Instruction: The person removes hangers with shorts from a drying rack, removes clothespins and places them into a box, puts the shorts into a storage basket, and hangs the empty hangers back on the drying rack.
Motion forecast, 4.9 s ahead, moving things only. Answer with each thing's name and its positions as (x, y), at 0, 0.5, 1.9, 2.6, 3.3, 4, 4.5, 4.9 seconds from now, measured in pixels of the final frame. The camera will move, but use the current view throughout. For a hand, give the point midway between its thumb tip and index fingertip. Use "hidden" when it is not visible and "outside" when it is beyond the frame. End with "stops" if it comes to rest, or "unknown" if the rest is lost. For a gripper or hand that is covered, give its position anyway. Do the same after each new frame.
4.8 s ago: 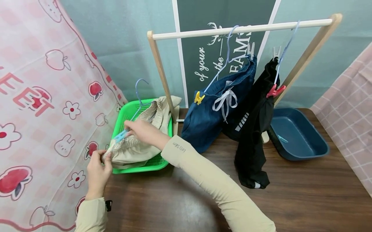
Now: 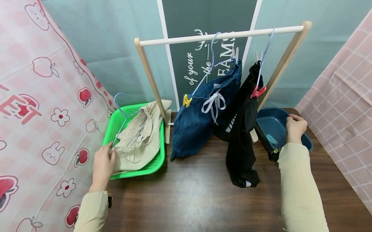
beige shorts: (138, 142) (138, 142) (134, 134) (134, 141) (135, 141) (136, 137) (133, 133) (130, 131)
blue wire hanger: (124, 122) (124, 124) (115, 125) (121, 131) (122, 131) (116, 127) (109, 128) (104, 127)
left hand: (113, 147) (115, 142) (102, 152) (108, 155) (119, 135) (113, 124) (106, 128) (101, 128)
right hand: (297, 114) (307, 85) (149, 116) (138, 108) (138, 112) (139, 98) (143, 82) (141, 78)

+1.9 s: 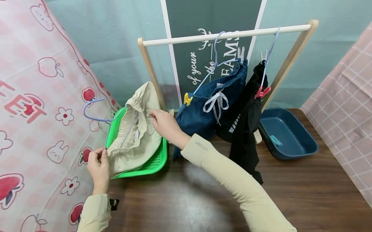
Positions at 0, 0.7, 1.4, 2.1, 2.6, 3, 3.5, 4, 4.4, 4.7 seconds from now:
blue wire hanger: (118, 125) (124, 130) (125, 131) (119, 126) (112, 127) (108, 126) (105, 123) (104, 118) (101, 115) (102, 112)
left hand: (105, 151) (111, 155) (122, 135) (116, 124) (109, 127) (104, 128) (96, 127) (96, 120) (92, 119) (91, 120)
right hand: (152, 116) (141, 107) (141, 112) (142, 98) (146, 81) (144, 78) (146, 77) (157, 77) (158, 89) (155, 100)

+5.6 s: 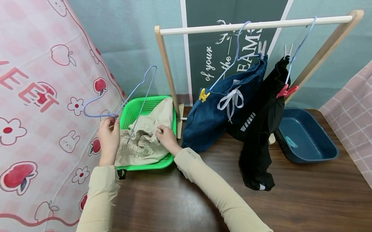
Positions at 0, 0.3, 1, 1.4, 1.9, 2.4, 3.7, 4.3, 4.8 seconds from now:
blue wire hanger: (127, 103) (127, 103) (128, 102) (128, 96) (124, 91) (112, 92) (150, 103) (164, 99) (173, 90)
left hand: (117, 119) (118, 119) (121, 119) (124, 112) (122, 103) (111, 105) (144, 110) (158, 107) (166, 97)
right hand: (158, 129) (160, 134) (162, 136) (162, 135) (164, 133) (168, 126) (209, 102) (340, 48) (332, 55)

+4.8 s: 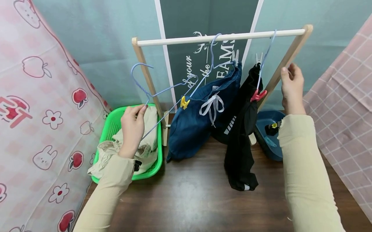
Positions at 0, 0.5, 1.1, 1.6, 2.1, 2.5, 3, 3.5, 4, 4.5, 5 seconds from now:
blue wire hanger: (154, 99) (155, 88) (158, 80) (156, 77) (157, 80) stops
left hand: (148, 106) (148, 94) (153, 86) (150, 83) (151, 85) (151, 86) (152, 90) (180, 106) (189, 107) (192, 106) (185, 104)
right hand: (294, 62) (282, 64) (285, 65) stops

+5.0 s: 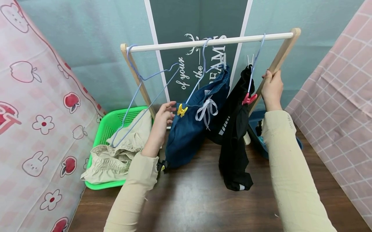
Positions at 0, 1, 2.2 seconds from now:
white clothespin: (223, 61) (217, 65) hidden
left hand: (178, 107) (195, 99) unknown

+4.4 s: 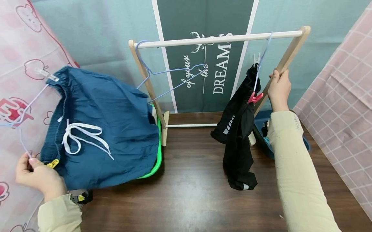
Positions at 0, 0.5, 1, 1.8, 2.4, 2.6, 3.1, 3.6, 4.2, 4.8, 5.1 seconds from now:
blue shorts with white drawstring: (102, 129) (111, 134) (119, 140) (124, 146) (122, 149) (122, 149) (124, 153) stops
pale lavender wire hanger: (20, 122) (53, 116) (83, 119) (99, 134) (107, 132) (106, 132) (102, 139) (104, 143) (110, 139) (108, 139) (102, 141)
yellow clothespin: (53, 164) (71, 158) (89, 159) (97, 175) (100, 175) (98, 176) (98, 182) (95, 186) (93, 185) stops
white clothespin: (48, 75) (76, 80) (101, 93) (123, 101) (125, 105) (125, 105) (129, 108) (135, 113) stops
left hand: (31, 154) (52, 146) (76, 147) (87, 157) (93, 154) (94, 154) (88, 159) (90, 161) (95, 157) (95, 155) (89, 156)
right hand: (283, 66) (282, 65) (282, 65) (282, 65) (282, 65) (282, 65) (282, 63) (287, 62) (268, 57) (210, 103) (199, 115)

